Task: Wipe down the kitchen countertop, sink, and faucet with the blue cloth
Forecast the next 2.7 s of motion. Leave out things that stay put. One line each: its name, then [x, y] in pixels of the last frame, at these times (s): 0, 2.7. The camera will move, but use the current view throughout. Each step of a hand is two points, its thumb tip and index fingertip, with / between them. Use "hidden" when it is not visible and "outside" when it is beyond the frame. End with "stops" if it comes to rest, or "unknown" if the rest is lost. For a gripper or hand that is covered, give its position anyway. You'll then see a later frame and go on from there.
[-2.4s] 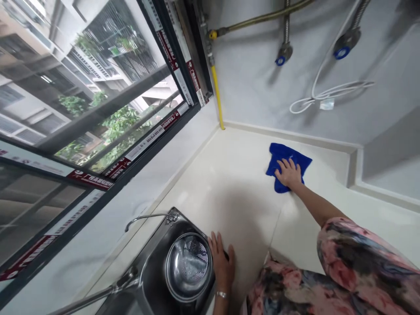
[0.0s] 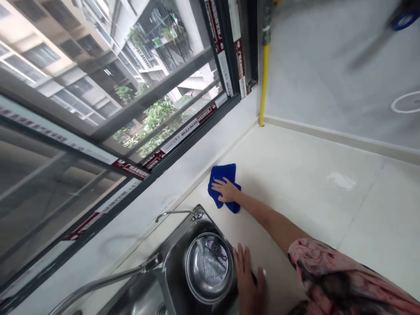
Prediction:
blue cloth: [224, 184] [229, 193]
left hand: [255, 270]/[246, 250] outside
right hand: [219, 198]/[211, 189] [227, 207]/[219, 197]

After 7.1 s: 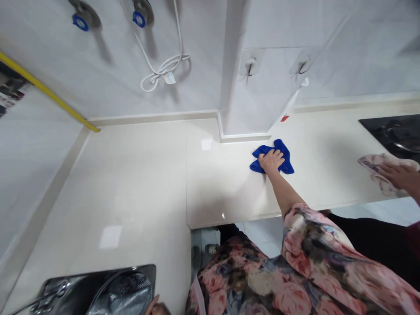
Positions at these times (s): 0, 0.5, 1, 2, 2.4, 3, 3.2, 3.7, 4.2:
blue cloth: [274, 158] [232, 154] [196, 180] [214, 194] [173, 253] outside outside outside [178, 245]
right hand: [263, 151]/[271, 150] [219, 149]/[227, 145] [186, 194]/[184, 180] [204, 199]/[203, 187] [172, 272]/[164, 256] outside outside outside [190, 251]/[180, 247]

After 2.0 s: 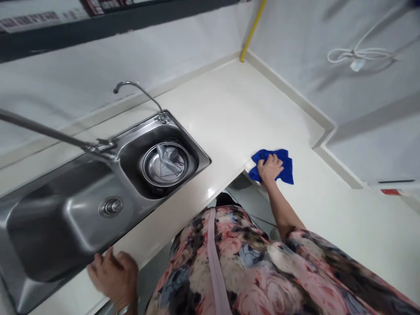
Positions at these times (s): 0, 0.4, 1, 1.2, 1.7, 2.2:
blue cloth: [272, 165] [223, 163] [193, 194] [162, 216] [159, 224] [226, 163]
right hand: [263, 160]/[269, 154] [213, 170]/[214, 159] [192, 210]/[183, 202] [165, 238]/[154, 231] [171, 237]/[159, 234] [229, 173]/[224, 166]

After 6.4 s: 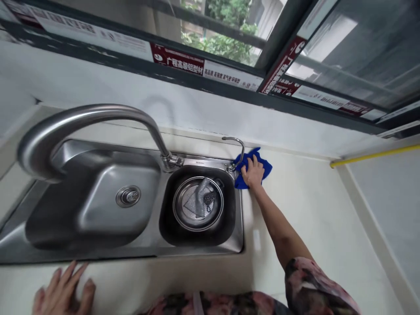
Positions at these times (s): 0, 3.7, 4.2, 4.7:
blue cloth: [252, 167] [190, 150] [206, 159] [33, 137]
right hand: [244, 166]/[247, 158] [190, 156]/[185, 145] [218, 147]/[213, 147] [41, 133]/[36, 106]

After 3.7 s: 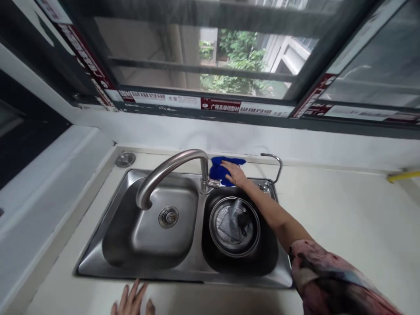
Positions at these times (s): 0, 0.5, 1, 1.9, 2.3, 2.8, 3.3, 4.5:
blue cloth: [224, 170] [245, 179] [151, 175] [201, 180] [162, 173] [140, 235] [262, 271] [300, 218]
right hand: [225, 175]/[220, 165] [257, 167]/[250, 166] [159, 173]/[153, 155] [205, 160]/[201, 170] [153, 166]/[158, 155] [127, 249]/[140, 240] [277, 250]/[268, 249] [296, 224]/[298, 212]

